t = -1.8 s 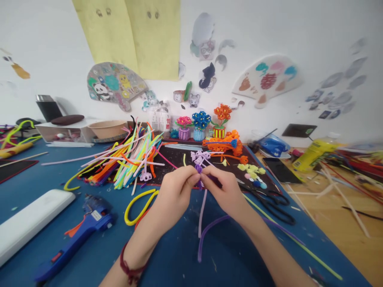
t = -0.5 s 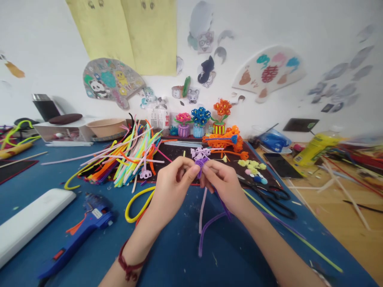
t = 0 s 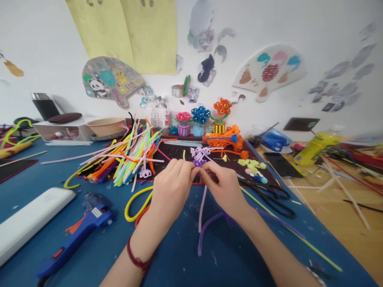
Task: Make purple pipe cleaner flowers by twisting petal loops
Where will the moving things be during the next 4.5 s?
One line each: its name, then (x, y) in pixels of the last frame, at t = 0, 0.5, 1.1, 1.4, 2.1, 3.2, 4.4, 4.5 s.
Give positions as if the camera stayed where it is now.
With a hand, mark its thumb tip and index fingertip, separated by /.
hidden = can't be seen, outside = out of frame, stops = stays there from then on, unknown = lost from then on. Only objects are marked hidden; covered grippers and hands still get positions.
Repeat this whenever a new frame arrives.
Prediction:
dark purple pipe cleaner flower: (199, 163) (201, 169) (199, 173) (200, 174) (202, 171) (201, 167) (196, 169) (195, 169)
left hand: (198, 170)/(192, 175) (199, 169)/(196, 182) (198, 165)/(195, 184) (201, 167)/(195, 186) (205, 175)/(200, 170) (201, 174)/(198, 173) (198, 168)/(195, 175) (197, 167)/(193, 175)
right hand: (199, 170)/(201, 181) (201, 171)/(207, 183) (201, 175)/(206, 189) (201, 175)/(206, 189) (203, 171)/(209, 186) (201, 168)/(207, 185) (199, 171)/(199, 180) (199, 172)/(199, 180)

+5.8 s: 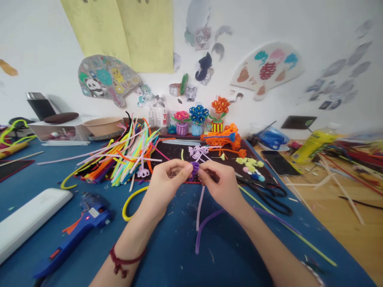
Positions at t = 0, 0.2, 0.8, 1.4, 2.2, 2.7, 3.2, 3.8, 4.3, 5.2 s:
right hand: (199, 170)/(197, 177) (198, 171)/(196, 179) (198, 165)/(200, 176) (196, 170)/(199, 180) (200, 172)/(202, 181) (202, 173)/(203, 181) (203, 172)/(205, 179) (204, 169)/(205, 177) (203, 169)/(206, 179) (202, 173)/(205, 181)

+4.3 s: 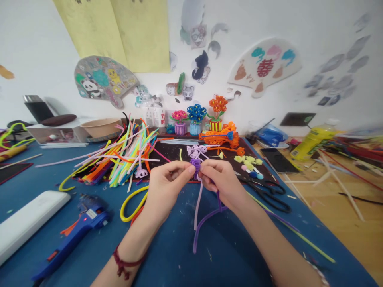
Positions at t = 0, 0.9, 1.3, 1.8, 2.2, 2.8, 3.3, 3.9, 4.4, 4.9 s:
left hand: (197, 170)/(196, 170) (193, 170)/(193, 176) (196, 171)/(195, 179) (197, 172)/(194, 182) (197, 172)/(194, 182) (189, 169)/(191, 171) (188, 169)/(190, 173) (193, 169)/(193, 174) (190, 168)/(192, 172) (196, 173)/(198, 177)
right hand: (199, 169)/(202, 178) (198, 173)/(202, 181) (200, 174)/(206, 182) (200, 176)/(208, 184) (200, 179)/(208, 185) (193, 168)/(196, 178) (194, 172)/(196, 181) (196, 171)/(200, 179) (198, 171)/(200, 179) (203, 173)/(208, 182)

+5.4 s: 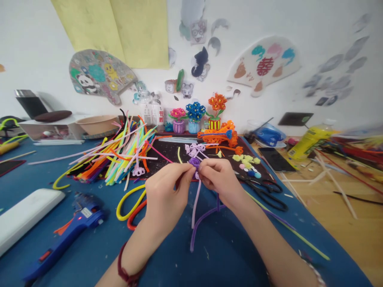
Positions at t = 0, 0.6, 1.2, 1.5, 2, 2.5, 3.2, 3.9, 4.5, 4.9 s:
dark purple pipe cleaner flower: (196, 163) (196, 164) (195, 164) (194, 166) (190, 169) (196, 160) (193, 162) (189, 165) (186, 167) (184, 169)
left hand: (193, 172)/(194, 173) (196, 170)/(196, 173) (195, 165)/(193, 172) (194, 166)/(193, 175) (185, 164)/(185, 178) (195, 166)/(191, 169) (191, 168)/(190, 170) (187, 166)/(188, 174) (182, 164)/(183, 172) (185, 162)/(184, 175)
right hand: (199, 171)/(203, 179) (199, 171)/(203, 179) (199, 171)/(201, 179) (198, 173)/(200, 180) (193, 178)/(197, 186) (199, 163)/(204, 177) (194, 172)/(195, 178) (192, 173)/(194, 181) (191, 172)/(192, 181) (188, 172)/(189, 180)

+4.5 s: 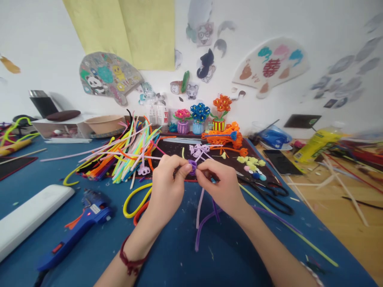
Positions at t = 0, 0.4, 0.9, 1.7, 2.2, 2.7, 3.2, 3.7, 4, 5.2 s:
left hand: (188, 164)/(190, 172) (192, 162)/(190, 175) (194, 166)/(190, 180) (193, 166)/(194, 167) (197, 170)/(193, 159) (195, 171)/(195, 162) (196, 176)/(201, 165) (196, 173)/(195, 164) (195, 170)/(197, 165) (190, 170)/(196, 171)
right hand: (198, 172)/(199, 180) (194, 172)/(195, 180) (198, 173)/(198, 181) (199, 172)/(200, 178) (204, 164)/(198, 154) (201, 165)/(194, 165) (204, 166)/(195, 165) (201, 166)/(197, 163) (204, 167)/(195, 165) (200, 170)/(193, 169)

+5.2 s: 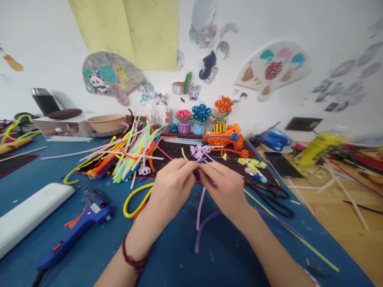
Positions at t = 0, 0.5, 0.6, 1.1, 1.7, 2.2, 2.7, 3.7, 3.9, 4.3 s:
left hand: (192, 170)/(198, 171) (193, 170)/(197, 172) (192, 171)/(197, 172) (198, 168)/(196, 160) (200, 174)/(200, 162) (204, 177)/(198, 179) (200, 171)/(197, 174) (202, 173)/(200, 162) (201, 173)/(198, 161) (201, 172)/(198, 169)
right hand: (202, 171)/(194, 170) (201, 172)/(194, 168) (200, 172)/(194, 170) (198, 170)/(194, 157) (203, 173)/(196, 153) (202, 175)/(195, 162) (203, 168)/(191, 158) (206, 169)/(202, 145) (204, 177)/(202, 154) (202, 170)/(196, 154)

